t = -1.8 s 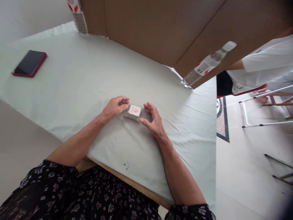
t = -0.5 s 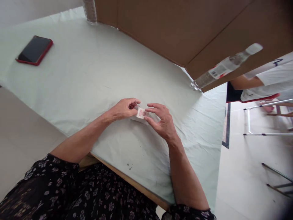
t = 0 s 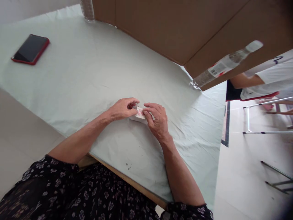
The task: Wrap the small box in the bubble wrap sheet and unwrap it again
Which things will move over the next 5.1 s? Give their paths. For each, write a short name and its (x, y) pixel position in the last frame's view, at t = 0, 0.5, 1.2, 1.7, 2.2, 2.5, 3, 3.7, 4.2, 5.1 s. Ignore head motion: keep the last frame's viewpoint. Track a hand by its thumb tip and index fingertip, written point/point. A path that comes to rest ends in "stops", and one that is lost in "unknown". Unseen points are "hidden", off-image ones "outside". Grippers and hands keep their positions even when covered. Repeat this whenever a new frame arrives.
small white box with red logo: (140, 114) (143, 116) (146, 118) (143, 120) (141, 120) (142, 120) (143, 120) (143, 116) stops
bubble wrap sheet: (140, 116) (143, 114) (148, 110) (147, 108) (145, 109) (147, 110) (148, 109) (144, 108) (141, 109) (141, 114)
left hand: (137, 111)/(140, 104) (143, 117)/(144, 102) (143, 120)/(144, 98) (142, 113)/(143, 107) (140, 112)/(146, 99) (139, 107)/(141, 99) (134, 106)/(132, 106) (132, 102)/(135, 98) (140, 106)/(142, 105) (134, 126)/(144, 102)
right hand: (145, 110)/(142, 112) (150, 107)/(147, 108) (159, 86)/(157, 89) (165, 80)/(165, 81) (143, 108)/(146, 104) (158, 102)/(156, 105) (161, 102)/(159, 106) (157, 108)/(157, 104) (154, 120)/(153, 112) (148, 136)/(145, 134)

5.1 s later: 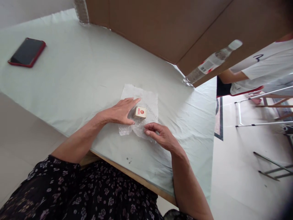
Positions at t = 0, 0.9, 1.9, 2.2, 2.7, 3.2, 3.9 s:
small white box with red logo: (140, 113) (175, 118) (175, 119) (175, 119) (176, 117) (144, 107) (138, 109)
left hand: (132, 122)/(141, 100) (132, 126)/(140, 104) (118, 99)/(122, 94) (121, 98)/(125, 93) (130, 118)/(136, 104) (131, 119)/(137, 98) (127, 117)/(136, 101)
right hand: (146, 131)/(144, 129) (174, 121)/(180, 112) (147, 122)/(148, 115) (149, 120)/(150, 112) (172, 121)/(179, 113) (142, 113)/(146, 100) (138, 115)/(139, 102)

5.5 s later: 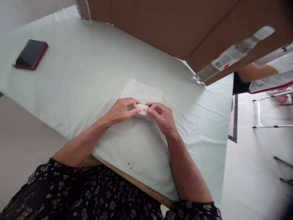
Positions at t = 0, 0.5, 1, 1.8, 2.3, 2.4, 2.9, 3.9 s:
small white box with red logo: (142, 110) (140, 114) (140, 114) (136, 115) (133, 114) (132, 114) (128, 113) (134, 113)
left hand: (139, 110)/(135, 112) (137, 110)/(134, 112) (138, 111)/(134, 112) (136, 110)/(135, 110) (127, 107)/(128, 103) (124, 106)/(124, 102) (125, 111)/(118, 106) (135, 109)/(133, 108)
right hand: (148, 109)/(149, 112) (146, 111)/(147, 113) (149, 110)/(150, 113) (140, 118)/(136, 113) (139, 117)/(135, 112) (138, 117)/(134, 112) (137, 115)/(135, 113) (136, 118)/(136, 112)

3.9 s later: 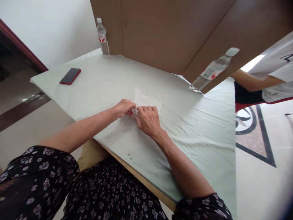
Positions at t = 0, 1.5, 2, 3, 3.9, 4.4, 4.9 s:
small white box with red logo: (136, 112) (143, 113) (147, 116) (146, 118) (145, 117) hidden hidden
bubble wrap sheet: (146, 103) (147, 107) (149, 110) (146, 104) (144, 104) (144, 105) (145, 106)
left hand: (136, 109)/(135, 107) (140, 111)/(141, 110) (142, 113)/(143, 111) (142, 114)/(145, 114) (144, 116)/(147, 109) (144, 115)/(149, 111) (144, 116)/(148, 113)
right hand: (138, 116)/(138, 112) (152, 111)/(147, 110) (153, 113)/(159, 108) (148, 113)/(152, 104) (154, 110)/(156, 101) (150, 109)/(148, 101) (145, 102)/(148, 103)

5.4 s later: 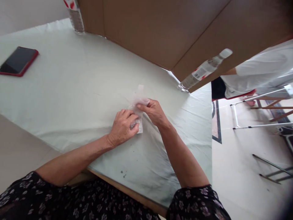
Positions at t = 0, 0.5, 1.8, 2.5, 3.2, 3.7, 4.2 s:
small white box with red logo: hidden (136, 129) (133, 124) (133, 123) (133, 123) (134, 121) (131, 121)
bubble wrap sheet: (139, 109) (138, 128) (134, 116) (133, 117) (134, 116) (133, 117) (131, 122)
left hand: (136, 122)/(138, 118) (136, 125)/(135, 119) (134, 121)/(132, 104) (134, 124)/(133, 103) (134, 118)/(132, 103) (133, 118)/(133, 105) (132, 118)/(135, 116)
right hand: (137, 105)/(137, 107) (140, 127)/(132, 125) (137, 121)/(142, 105) (133, 125)/(135, 108) (137, 118)/(139, 106) (137, 108)/(137, 101) (136, 118)/(133, 115)

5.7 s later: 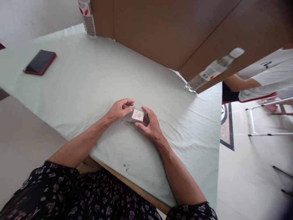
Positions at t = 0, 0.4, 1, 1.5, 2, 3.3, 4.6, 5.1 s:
small white box with red logo: (137, 116) (136, 115) (139, 116) (142, 120) (138, 125) (139, 117) (139, 116) (171, 121)
bubble wrap sheet: (136, 116) (136, 116) (139, 116) (143, 111) (141, 115) (140, 104) (137, 115) (137, 117)
left hand: (132, 109)/(134, 103) (132, 119)/(139, 104) (138, 117)/(139, 103) (140, 120)/(140, 100) (138, 113)/(141, 107) (121, 102)/(120, 103) (131, 126)/(136, 113) (130, 130)/(137, 109)
right hand: (136, 122)/(141, 107) (141, 118)/(139, 115) (142, 108)/(140, 109) (151, 89)/(149, 92) (148, 100)/(150, 101) (158, 103)/(159, 105) (140, 123)/(139, 110) (171, 121)/(177, 112)

